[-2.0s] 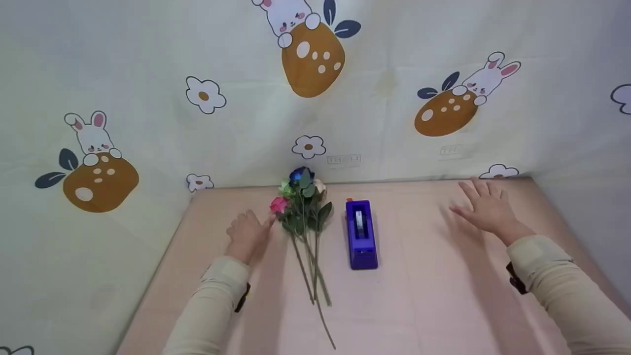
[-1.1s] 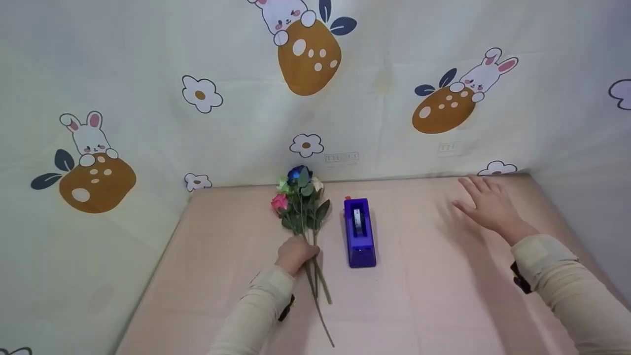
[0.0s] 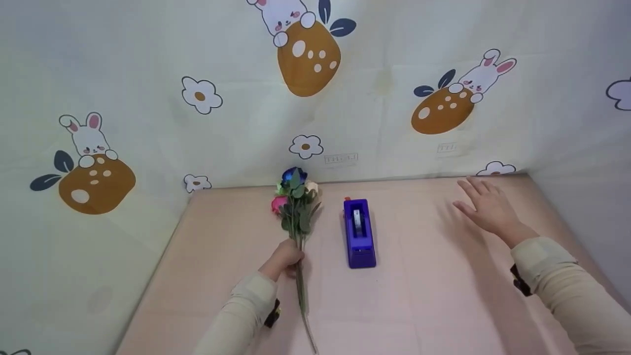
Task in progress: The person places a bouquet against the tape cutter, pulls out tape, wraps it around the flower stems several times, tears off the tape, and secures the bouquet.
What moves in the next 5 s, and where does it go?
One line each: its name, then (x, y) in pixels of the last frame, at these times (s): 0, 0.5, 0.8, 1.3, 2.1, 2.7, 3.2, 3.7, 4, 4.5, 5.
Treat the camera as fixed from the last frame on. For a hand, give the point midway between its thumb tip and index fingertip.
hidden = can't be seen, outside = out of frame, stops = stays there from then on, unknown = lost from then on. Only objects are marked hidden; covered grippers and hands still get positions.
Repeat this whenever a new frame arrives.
bouquet of artificial roses: (297, 220) (298, 217) (296, 211) (318, 198) (395, 210) (421, 245) (431, 280) (434, 283) (434, 283) (433, 282) (426, 280)
left hand: (297, 258) (289, 243) (288, 236) (305, 234) (354, 237) (373, 259) (379, 286) (386, 290) (386, 291) (385, 288) (366, 273)

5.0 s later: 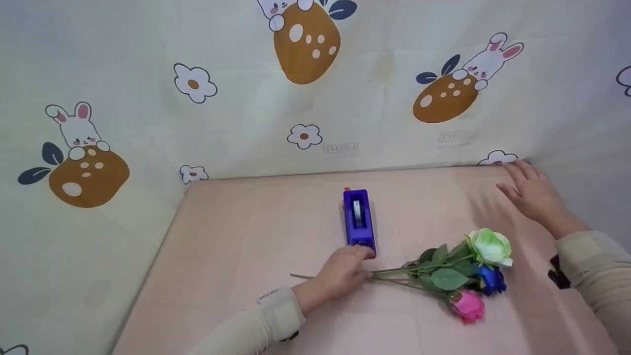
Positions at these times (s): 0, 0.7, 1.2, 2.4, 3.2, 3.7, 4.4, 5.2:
strip of clear tape: hidden hidden hidden (360, 238) (373, 265) stops
left hand: (366, 265) (347, 238) (352, 243) (348, 245) (348, 245) (348, 244) (348, 245) (344, 249)
right hand: (496, 177) (377, 218) (367, 239) (366, 249) (382, 302) unknown

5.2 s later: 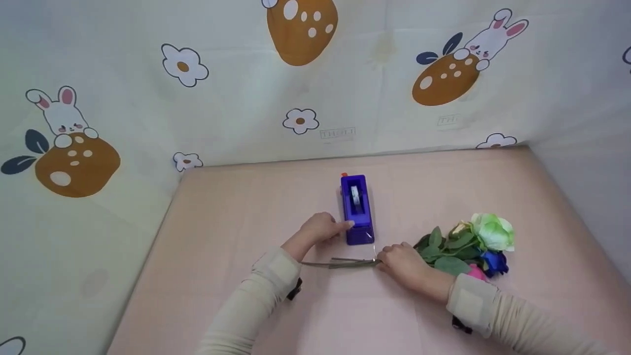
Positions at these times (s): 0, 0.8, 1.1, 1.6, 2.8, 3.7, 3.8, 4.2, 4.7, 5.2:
bouquet of artificial roses: (436, 255) (438, 254) (439, 254) (441, 250) (443, 228) (453, 232) stops
left hand: (342, 234) (363, 274) (366, 274) (367, 273) (368, 260) (375, 260) stops
right hand: (375, 267) (381, 265) (381, 264) (388, 262) (387, 241) (386, 248) stops

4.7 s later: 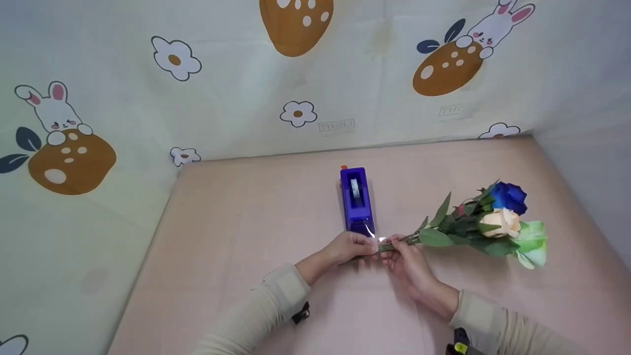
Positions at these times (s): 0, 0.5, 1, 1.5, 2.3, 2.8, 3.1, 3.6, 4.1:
bouquet of artificial roses: (455, 230) (455, 230) (455, 231) (455, 232) (452, 231) (449, 232) (448, 228) (448, 228) (441, 222)
left hand: (374, 255) (374, 254) (373, 255) (373, 255) (372, 255) (372, 255) (373, 254) (366, 253) (354, 249)
right hand: (387, 243) (388, 242) (385, 238) (383, 243) (374, 263) (380, 253) (382, 247) (375, 242) (377, 233)

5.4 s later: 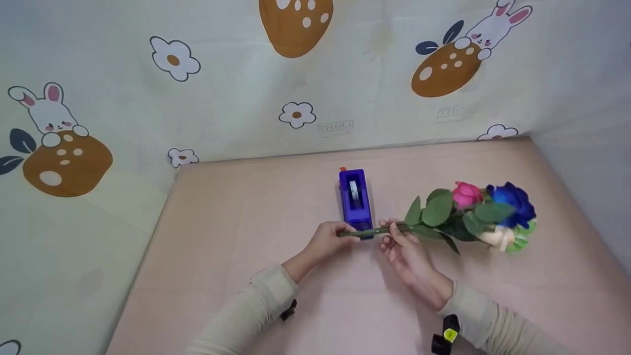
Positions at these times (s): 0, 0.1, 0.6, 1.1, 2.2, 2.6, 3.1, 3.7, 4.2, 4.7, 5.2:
bouquet of artificial roses: (447, 222) (447, 222) (438, 218) (431, 215) (428, 216) (429, 216) (421, 216) (431, 214) (443, 195) (457, 191) (454, 197)
strip of clear tape: (367, 232) (367, 232) (365, 230) (363, 229) (360, 232) (361, 233) (361, 240) (369, 238) (375, 234) (377, 232) (380, 231)
left hand: (354, 240) (352, 240) (348, 240) (347, 240) (351, 221) (352, 222) (352, 222) (345, 225) (352, 253) (357, 250) (359, 246)
right hand: (387, 226) (388, 226) (385, 223) (379, 225) (359, 234) (359, 235) (357, 244) (363, 244) (373, 237) (376, 232) (374, 231)

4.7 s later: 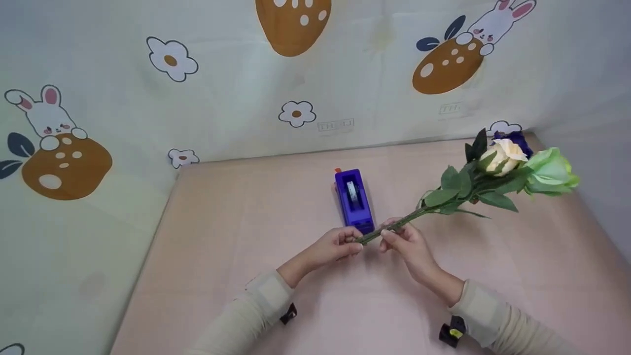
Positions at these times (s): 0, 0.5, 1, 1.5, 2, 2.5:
bouquet of artificial roses: (459, 190) (456, 196) (445, 188) (421, 158) (416, 150) (425, 162)
left hand: (359, 250) (360, 247) (368, 246) (381, 248) (379, 238) (333, 222)
right hand: (378, 232) (376, 231) (377, 233) (386, 221) (395, 215) (424, 221)

